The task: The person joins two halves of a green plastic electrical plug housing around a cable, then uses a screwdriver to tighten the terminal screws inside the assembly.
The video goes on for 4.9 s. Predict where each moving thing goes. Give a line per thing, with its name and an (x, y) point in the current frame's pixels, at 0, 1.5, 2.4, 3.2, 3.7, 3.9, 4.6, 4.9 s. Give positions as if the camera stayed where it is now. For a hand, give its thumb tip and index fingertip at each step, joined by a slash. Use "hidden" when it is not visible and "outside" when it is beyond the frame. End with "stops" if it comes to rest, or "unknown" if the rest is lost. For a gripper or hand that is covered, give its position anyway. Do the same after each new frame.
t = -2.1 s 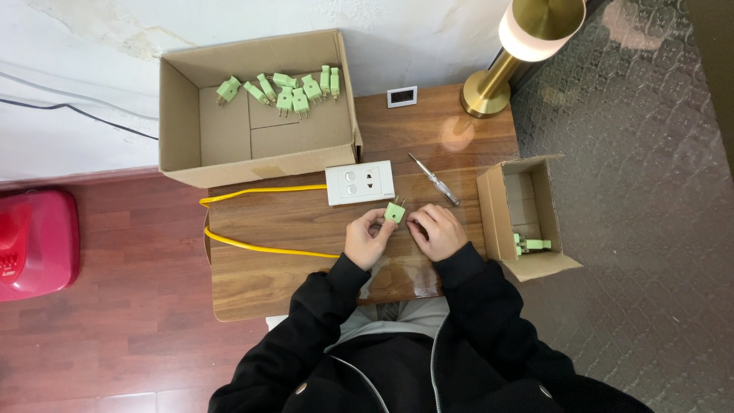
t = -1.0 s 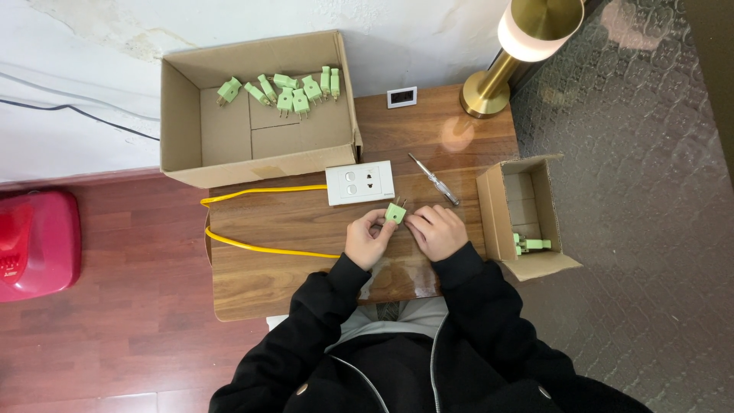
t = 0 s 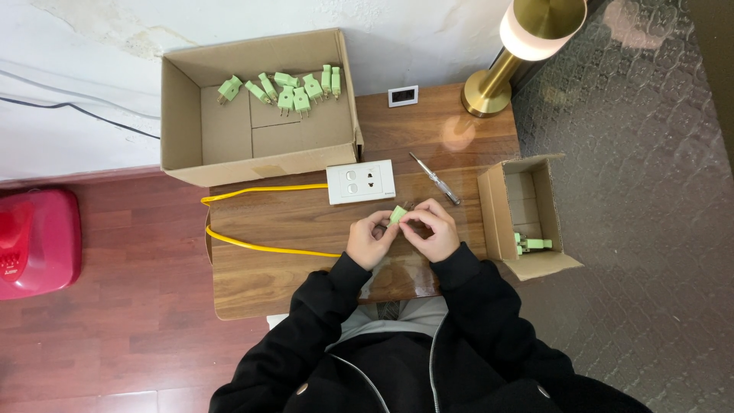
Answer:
clear-handled screwdriver: (437, 180) (437, 180) (437, 180) (436, 183) (442, 210) (446, 230) (425, 234) (424, 233)
right hand: (399, 223)/(401, 220) (401, 221)/(403, 220) (405, 220)/(406, 220) (440, 197)/(447, 195) (448, 222)/(452, 219) (452, 240)/(454, 235) (432, 242)/(432, 241) (431, 243)/(431, 241)

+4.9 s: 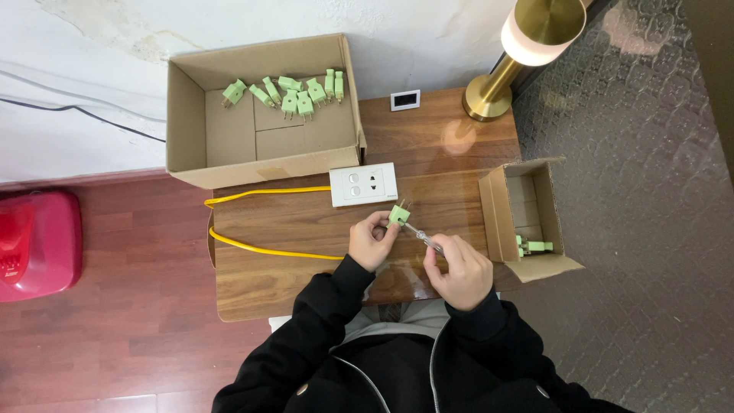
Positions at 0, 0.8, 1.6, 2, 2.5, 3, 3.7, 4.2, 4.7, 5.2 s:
right hand: (432, 247)/(431, 246) (424, 244)/(428, 235) (430, 247)/(426, 233) (423, 243)/(427, 227) (428, 240)/(429, 227) (428, 240)/(427, 235) (425, 241)/(429, 243) (427, 243)/(431, 239) (422, 239)/(437, 240) (423, 242)/(427, 244)

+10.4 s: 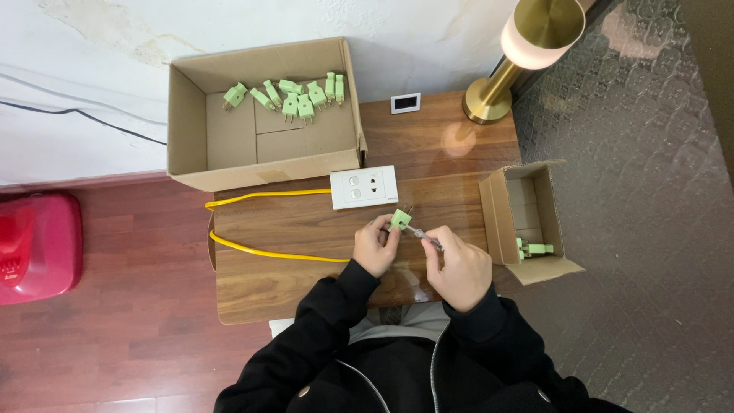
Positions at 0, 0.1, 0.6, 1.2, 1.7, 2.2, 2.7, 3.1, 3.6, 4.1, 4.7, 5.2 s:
green plastic plug: (401, 219) (401, 219) (400, 219) (398, 218) (399, 218) (400, 218) (401, 218) (403, 218) (403, 218) (403, 218) (393, 199) (382, 177)
clear-handled screwdriver: (422, 235) (423, 235) (423, 235) (422, 235) (423, 234) (427, 233) (455, 222) (451, 200) stops
yellow cable: (250, 251) (251, 251) (250, 251) (250, 251) (251, 251) (252, 251) (253, 250) (253, 250) (253, 250) (253, 248) (252, 236) (250, 216)
left hand: (395, 229)/(397, 220) (395, 229)/(397, 220) (394, 230)/(396, 221) (391, 228)/(394, 219) (394, 229)/(395, 219) (398, 232)/(395, 221) (398, 228)/(395, 218) (399, 229)/(397, 219) (400, 229)/(397, 220) (402, 229)/(398, 220) (384, 230)/(391, 226) (362, 200)/(350, 192)
right hand: (425, 243)/(431, 245) (425, 241)/(432, 243) (419, 237)/(434, 243) (417, 236)/(435, 247) (417, 233)/(436, 251) (422, 231)/(443, 253) (461, 220)/(462, 226) (451, 213)/(460, 214) (446, 215)/(454, 205) (418, 229)/(406, 220) (397, 200)/(389, 192) (371, 182)/(371, 174)

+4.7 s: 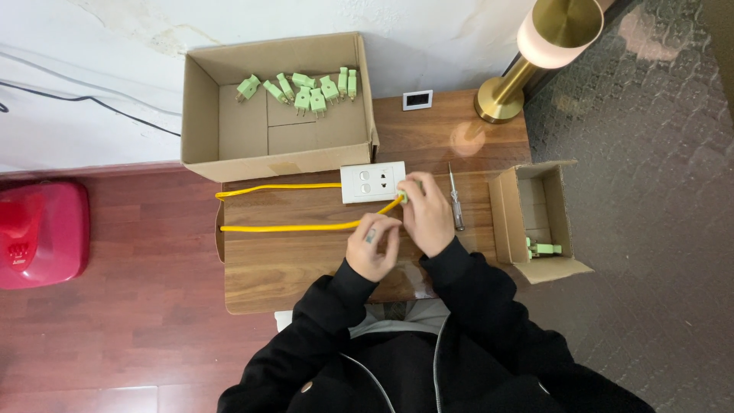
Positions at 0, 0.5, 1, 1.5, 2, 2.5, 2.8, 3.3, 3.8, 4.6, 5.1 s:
green plastic plug: (403, 196) (392, 175) (384, 175) stops
yellow cable: (262, 229) (260, 209) (259, 201) stops
left hand: (393, 227)/(401, 223) (372, 197)/(360, 188) (377, 192)/(359, 176) (377, 189)/(360, 168) (378, 190)/(363, 170) (378, 191)/(362, 172) (377, 192)/(362, 174) (377, 191)/(363, 173) (377, 192)/(362, 172) (370, 191)/(364, 172) (367, 189)/(362, 174)
right hand: (407, 198)/(400, 189) (381, 179)/(381, 171) (373, 183)/(378, 169) stops

